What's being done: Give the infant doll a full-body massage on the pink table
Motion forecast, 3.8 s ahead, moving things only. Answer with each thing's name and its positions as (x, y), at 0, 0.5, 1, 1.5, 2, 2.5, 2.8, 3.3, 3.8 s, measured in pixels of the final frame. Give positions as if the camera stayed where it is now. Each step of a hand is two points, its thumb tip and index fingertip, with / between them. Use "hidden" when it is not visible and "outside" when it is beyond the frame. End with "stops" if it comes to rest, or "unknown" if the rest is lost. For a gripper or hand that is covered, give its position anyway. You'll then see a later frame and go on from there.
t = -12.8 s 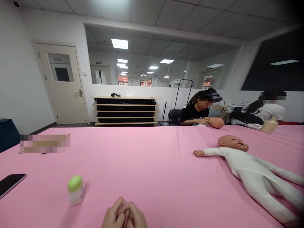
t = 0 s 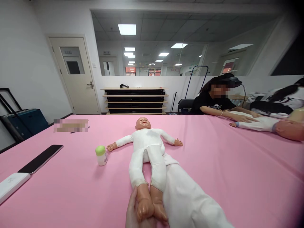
left hand: (139, 184)/(146, 212) (146, 197)/(151, 194) (142, 199)/(131, 186) (135, 137)/(127, 129) (142, 122)/(141, 118) (144, 122)/(142, 119) (143, 122)/(142, 119) (142, 122)/(142, 119) (145, 122)/(145, 117)

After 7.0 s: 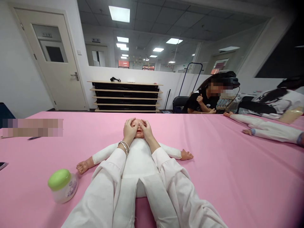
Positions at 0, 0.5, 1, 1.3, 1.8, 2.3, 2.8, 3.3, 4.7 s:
left hand: (137, 123)/(136, 119) (131, 123)/(136, 119) (135, 123)/(136, 119) (131, 123)/(136, 119) (136, 123)/(136, 119) (137, 123)/(136, 119) (131, 123)/(136, 119) (135, 122)/(136, 119) (137, 129)/(129, 122)
right hand: (139, 123)/(141, 120) (144, 125)/(141, 121) (140, 123)/(141, 120) (144, 125)/(141, 120) (140, 122)/(141, 120) (140, 123)/(141, 120) (144, 125)/(141, 120) (140, 122)/(141, 120) (139, 130)/(144, 124)

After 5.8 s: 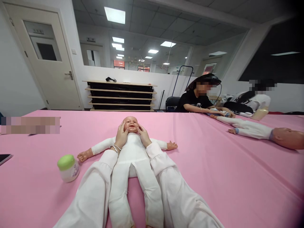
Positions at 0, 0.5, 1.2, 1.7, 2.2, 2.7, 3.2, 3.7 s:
left hand: (128, 128)/(125, 121) (134, 131)/(126, 121) (126, 126)/(126, 122) (133, 131)/(126, 122) (127, 130)/(125, 124) (132, 131)/(125, 122) (127, 127)/(125, 122) (129, 129)/(124, 122)
right hand: (136, 127)/(136, 123) (132, 131)/(138, 123) (136, 128)/(136, 123) (133, 129)/(136, 124) (138, 126)/(137, 124) (133, 129)/(137, 122) (137, 126)/(137, 122) (133, 129)/(136, 122)

